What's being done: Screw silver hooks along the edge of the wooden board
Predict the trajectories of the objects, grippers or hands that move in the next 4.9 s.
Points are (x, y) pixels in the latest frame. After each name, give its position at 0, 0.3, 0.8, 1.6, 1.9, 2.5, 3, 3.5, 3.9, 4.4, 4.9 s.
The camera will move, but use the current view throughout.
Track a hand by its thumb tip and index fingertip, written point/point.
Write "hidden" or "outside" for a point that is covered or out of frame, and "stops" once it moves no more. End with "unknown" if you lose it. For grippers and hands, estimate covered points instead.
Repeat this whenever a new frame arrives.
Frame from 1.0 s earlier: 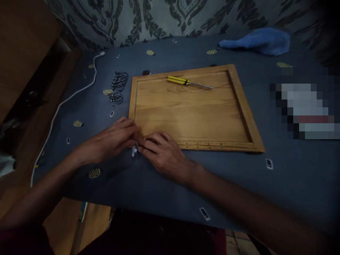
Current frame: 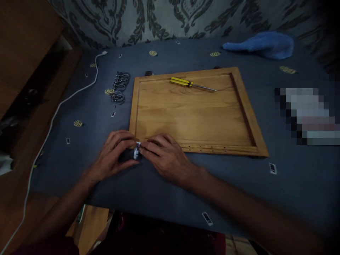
right hand: (143, 153)/(139, 151) (143, 153)/(139, 152) (144, 152)/(139, 152) (144, 153)/(139, 151) (143, 154)/(138, 152) (143, 152)/(138, 151) (145, 154)/(135, 149) (148, 150)/(134, 143) (148, 150)/(133, 142) (147, 149)/(142, 145) (175, 92)/(179, 80)

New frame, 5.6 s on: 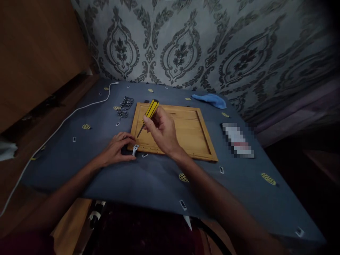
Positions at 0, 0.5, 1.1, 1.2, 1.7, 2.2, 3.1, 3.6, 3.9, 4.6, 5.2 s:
yellow and black screwdriver: (146, 120) (146, 130) (141, 133) (140, 134) (139, 135) (140, 136) (148, 130) (149, 127) stops
right hand: (144, 114)/(149, 120) (143, 126)/(148, 131) (138, 131)/(142, 135) (135, 132)/(140, 136) (132, 134)/(137, 134) (132, 136)/(138, 134) (143, 124)/(146, 129) (145, 122)/(145, 120) (145, 123)/(146, 119) (140, 152)/(134, 148) (139, 152)/(136, 151)

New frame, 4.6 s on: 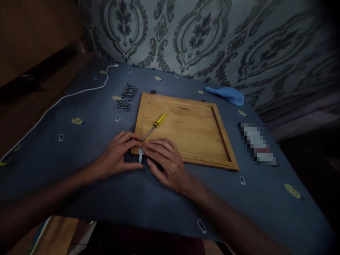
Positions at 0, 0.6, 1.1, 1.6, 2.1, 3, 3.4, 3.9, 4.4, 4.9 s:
left hand: (144, 164)/(143, 147) (145, 163)/(144, 147) (138, 159)/(137, 143) (139, 166)/(136, 147) (142, 164)/(141, 148) stops
right hand: (149, 160)/(141, 154) (147, 159)/(142, 156) (144, 160)/(139, 157) (142, 161)/(139, 159) (144, 161)/(139, 159) (152, 164)/(143, 157) stops

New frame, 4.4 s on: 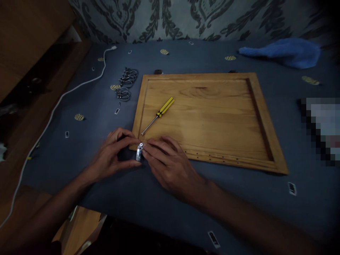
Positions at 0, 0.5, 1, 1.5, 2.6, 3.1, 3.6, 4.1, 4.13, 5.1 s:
yellow and black screwdriver: (159, 115) (159, 115) (159, 115) (159, 115) (157, 115) (137, 111) (123, 131) (131, 132) (131, 132) (132, 129)
left hand: (140, 161)/(141, 143) (141, 162)/(140, 143) (141, 162)/(140, 143) (140, 162)/(140, 143) (173, 102)/(164, 99) (151, 84)/(141, 72) (116, 111)/(117, 87) (128, 118)/(129, 97) (129, 118)/(129, 97) (132, 124)/(136, 93)

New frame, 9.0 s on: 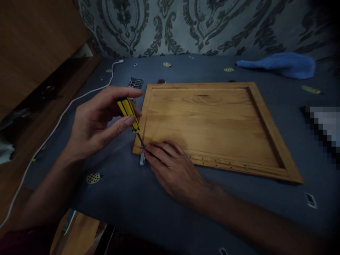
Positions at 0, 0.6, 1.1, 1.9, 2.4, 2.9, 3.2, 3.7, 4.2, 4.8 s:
yellow and black screwdriver: (135, 126) (135, 127) (135, 127) (137, 127) (128, 122) (134, 126) (137, 128) stops
left hand: (139, 124)/(147, 89) (142, 126)/(146, 90) (142, 125)/(146, 92) (141, 126)/(150, 92) (135, 118)/(136, 78) (142, 125)/(148, 87) (144, 130)/(153, 91) (144, 130)/(153, 91) (143, 132)/(152, 96) (142, 128)/(146, 95)

